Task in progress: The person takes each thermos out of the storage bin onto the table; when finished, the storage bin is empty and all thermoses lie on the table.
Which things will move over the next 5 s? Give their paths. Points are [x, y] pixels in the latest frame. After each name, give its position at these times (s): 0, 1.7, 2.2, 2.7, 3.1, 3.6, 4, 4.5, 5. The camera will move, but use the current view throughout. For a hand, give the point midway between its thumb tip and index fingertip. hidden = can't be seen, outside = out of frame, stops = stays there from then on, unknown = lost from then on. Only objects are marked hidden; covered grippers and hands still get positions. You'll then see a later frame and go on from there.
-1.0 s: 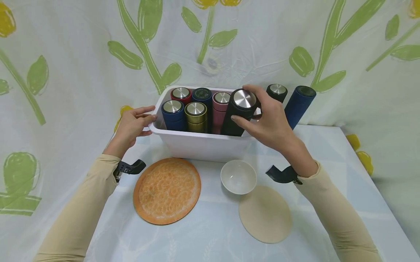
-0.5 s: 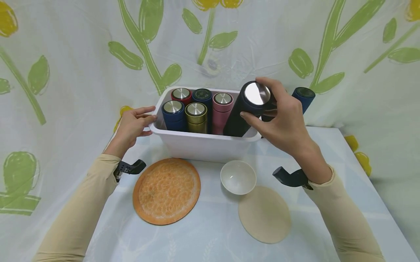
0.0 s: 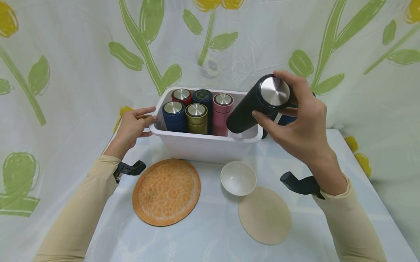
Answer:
black thermos with steel cap: [256, 106] hidden [383, 95] [378, 95] [372, 103] [353, 107] [338, 112] [329, 118] [324, 120]

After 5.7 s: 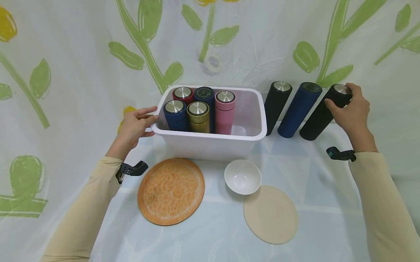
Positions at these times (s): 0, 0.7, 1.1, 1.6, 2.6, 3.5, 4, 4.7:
black thermos with steel cap: [324, 114] [327, 117] [334, 117] stops
right hand: [340, 90] [342, 89] [348, 81] [333, 72] [299, 79] [267, 87] [252, 93] [237, 97]

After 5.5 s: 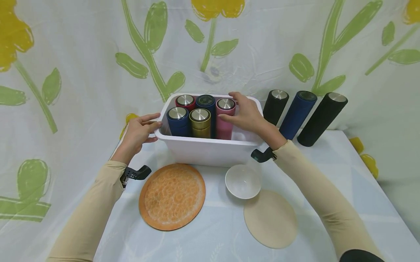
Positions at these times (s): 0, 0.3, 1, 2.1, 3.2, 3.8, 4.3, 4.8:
pink thermos: [224, 119] [224, 120] [224, 120] [227, 122] [237, 115] [244, 106] [253, 101] [268, 100]
right hand: [223, 105] [220, 104] [218, 109] [223, 113] [235, 99] [244, 90] [257, 89] [277, 90]

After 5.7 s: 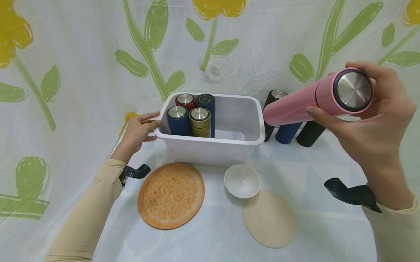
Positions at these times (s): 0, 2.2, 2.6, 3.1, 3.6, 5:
pink thermos: [314, 100] hidden [379, 114] [375, 119] [363, 121] [348, 125]

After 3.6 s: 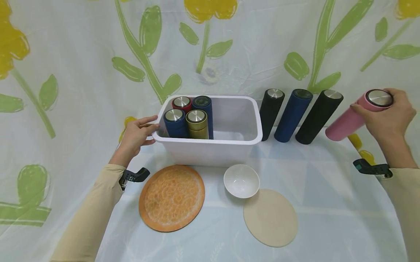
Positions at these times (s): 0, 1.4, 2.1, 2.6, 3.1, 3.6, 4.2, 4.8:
pink thermos: [356, 116] [343, 121] stops
right hand: [373, 95] [354, 101] [356, 100] [363, 99] [363, 100] [362, 95] [339, 86] [312, 87]

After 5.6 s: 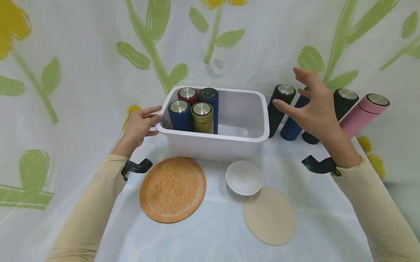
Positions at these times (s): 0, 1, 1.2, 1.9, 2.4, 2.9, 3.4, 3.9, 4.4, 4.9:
right hand: [282, 85] [247, 88] [245, 89] [234, 89] [224, 91] [217, 92] [214, 86] [211, 90] [205, 96] [208, 98]

